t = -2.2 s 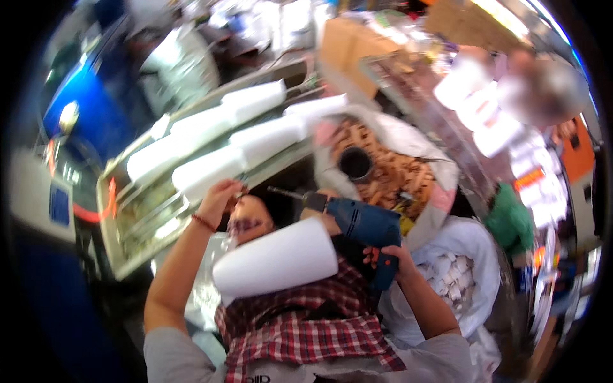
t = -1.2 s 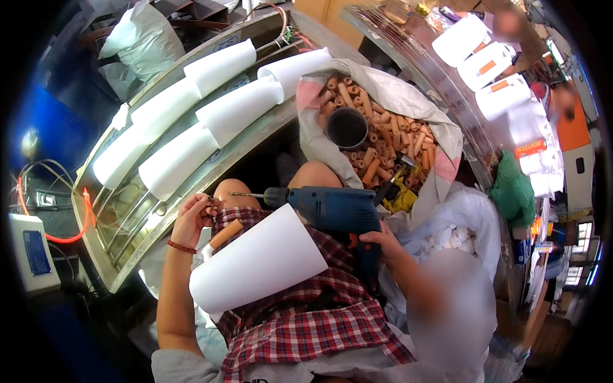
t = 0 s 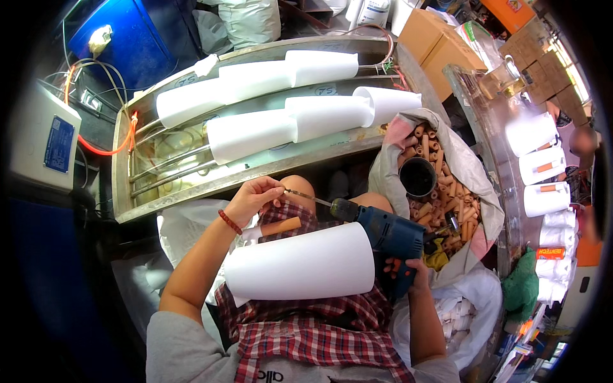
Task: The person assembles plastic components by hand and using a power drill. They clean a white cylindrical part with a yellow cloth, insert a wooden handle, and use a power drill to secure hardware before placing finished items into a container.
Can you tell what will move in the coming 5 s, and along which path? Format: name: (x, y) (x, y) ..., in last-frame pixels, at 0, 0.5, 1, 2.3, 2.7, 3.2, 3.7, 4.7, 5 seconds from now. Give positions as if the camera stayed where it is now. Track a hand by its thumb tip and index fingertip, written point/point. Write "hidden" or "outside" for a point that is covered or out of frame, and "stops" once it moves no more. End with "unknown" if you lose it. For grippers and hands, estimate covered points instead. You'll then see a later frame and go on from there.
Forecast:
blue power drill: (391, 235) (392, 236) (379, 230) (387, 236) (391, 238) (390, 241) (396, 256) (477, 205) (470, 208)
white plastic jug with wooden handle: (301, 263) (301, 263) (300, 267) (263, 267) (276, 275) (282, 287) (290, 307) (340, 316) (324, 292)
left hand: (280, 189)/(283, 190) (285, 188)/(288, 189) (273, 229)/(271, 224) (251, 217)/(251, 213) (266, 227)/(267, 217) (269, 243)/(262, 233) (263, 262)/(263, 243) (300, 281)/(284, 271) (267, 274)/(266, 241)
right hand: (409, 262)/(395, 251) (407, 264)/(393, 252) (396, 261)/(383, 248) (410, 265)/(394, 249) (412, 266)/(395, 248) (416, 271)/(401, 250) (420, 288)/(407, 266) (473, 219)/(468, 214) (471, 224)/(480, 218)

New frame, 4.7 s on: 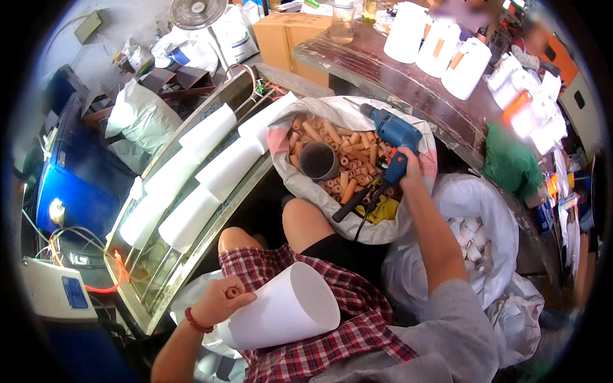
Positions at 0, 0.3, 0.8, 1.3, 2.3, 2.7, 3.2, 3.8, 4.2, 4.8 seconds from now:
blue power drill: (396, 134) (389, 142) (374, 147) stops
white plastic jug with wooden handle: (283, 310) (272, 297) (272, 306) (456, 93) hidden hidden hidden hidden hidden hidden
white plastic jug body: hidden hidden hidden hidden hidden (212, 355) (215, 352) (203, 364) (192, 355) (219, 324)
left hand: (253, 299)/(242, 299) (238, 308)/(224, 286) (203, 303)/(188, 290) (179, 285)/(181, 288) (196, 363)/(192, 367) (231, 370)/(226, 371) (228, 342)/(225, 338) (183, 378)/(192, 382) outside/(187, 375) (198, 326)/(208, 318)
right hand: (399, 148)/(393, 148) (397, 154)/(404, 142) (239, 299)/(229, 290) (468, 90)/(469, 98) (401, 107)/(404, 100) (347, 150)/(339, 136) (312, 216)/(303, 206) (256, 270)/(248, 264) (228, 333)/(211, 329) (232, 339)/(203, 329)

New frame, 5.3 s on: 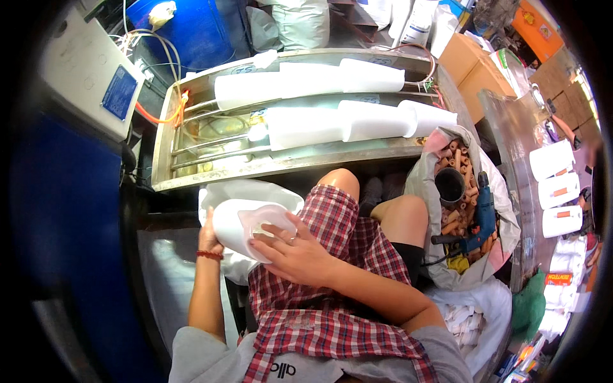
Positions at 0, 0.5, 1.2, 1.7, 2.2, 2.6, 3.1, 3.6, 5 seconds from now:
white plastic jug body: (251, 228) (221, 139) (213, 136) (218, 138) stops
white plastic jug body: (372, 78) (372, 78) (372, 78) (372, 78) (372, 78) (372, 78) (372, 78) (378, 76) (304, 89)
yellow cloth: (458, 264) (458, 264) (458, 264) (454, 260) (427, 261) (367, 232) (371, 177) (377, 153) (375, 123)
left hand: (210, 206)/(224, 206) (177, 126)/(185, 133) (192, 125)/(181, 132) (340, 178)/(341, 160) (433, 234)/(441, 227) (375, 187)/(395, 197) (337, 140)/(382, 138) (389, 95)/(386, 75) (312, 74)/(287, 68)
right hand: (270, 264)/(257, 237) (454, 258)/(462, 246) (446, 318)/(455, 315) (462, 265)/(466, 263) (440, 242)/(437, 231) (379, 222)/(376, 216) (363, 190)/(378, 171) (388, 152)/(380, 144) (395, 122)/(384, 115)

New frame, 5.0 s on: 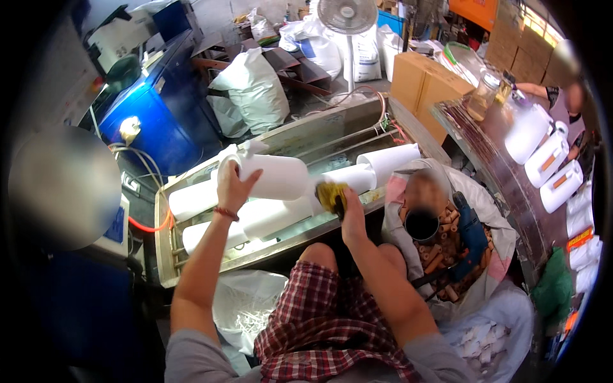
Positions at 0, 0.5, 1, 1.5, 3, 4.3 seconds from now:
white plastic jug body: (268, 177) (266, 176) (258, 214) (235, 215) (240, 255) (329, 301)
yellow cloth: (331, 196) (213, 200) (230, 193) (217, 193) (326, 248) (406, 269)
left hand: (263, 169)/(242, 169) (224, 214)/(215, 204) (242, 245)/(222, 240) (222, 258)/(198, 244) (199, 287)/(213, 274) (290, 338)/(295, 328)
right hand: (349, 189)/(340, 184) (207, 212)/(206, 195) (226, 206)/(225, 196) (212, 222)/(206, 206) (330, 253)/(332, 251) (417, 271)/(412, 259)

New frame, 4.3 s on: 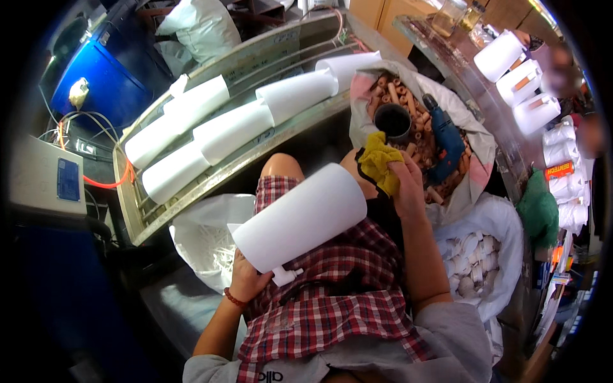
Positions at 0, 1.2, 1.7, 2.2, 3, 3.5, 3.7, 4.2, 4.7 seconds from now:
white plastic jug body: (301, 216) (289, 227) (301, 217) (309, 213) (312, 227) (315, 231) (318, 235) (319, 235) (323, 236)
yellow cloth: (377, 162) (436, 132) (411, 144) stops
wooden handle: hidden hidden hidden hidden (275, 196) (276, 202) (283, 207) (281, 207) (276, 203)
left hand: (269, 267)/(270, 252) (229, 230)/(227, 220) (245, 220)/(232, 208) (254, 211)/(249, 198) (262, 212)/(251, 197) (265, 220)/(253, 204) (268, 222)/(256, 207) stops
right hand: (391, 160)/(382, 149) (445, 137)/(446, 128) (426, 137)/(427, 129) (435, 122)/(439, 117) (288, 206)/(279, 189) (287, 213)/(284, 195) (283, 221)/(289, 207) (288, 219)/(286, 197) (276, 217)/(285, 201)

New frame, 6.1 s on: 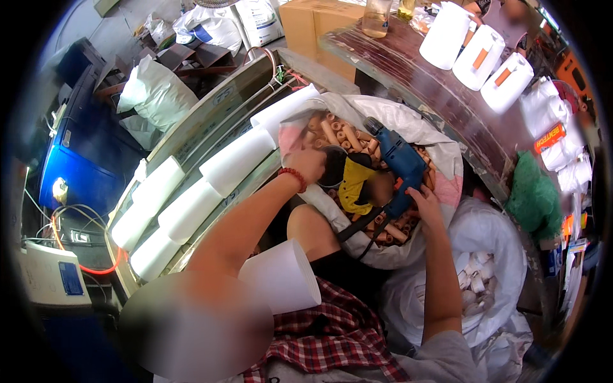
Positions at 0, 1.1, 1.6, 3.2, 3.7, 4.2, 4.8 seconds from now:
blue power drill: (402, 163) (421, 176) (411, 206) (325, 243) stops
white plastic jug body: (278, 280) (278, 280) (278, 280) (278, 280) (276, 300) (243, 312) (247, 317)
wooden handle: hidden hidden hidden (231, 268) (232, 275) (206, 281) (212, 280)
small metal screw: hidden hidden hidden (226, 242) (230, 252) (241, 269) (239, 269)
left hand: (319, 170)/(320, 166) (323, 184)/(326, 180) (324, 184)/(326, 180) (220, 240)/(220, 241) (232, 280)/(230, 275) (205, 283)/(209, 284) (211, 284)/(213, 280)
right hand: (411, 188)/(414, 184) (436, 196)/(423, 197) (429, 233)/(416, 232) (357, 255)/(355, 247) (360, 254)/(354, 246) stops

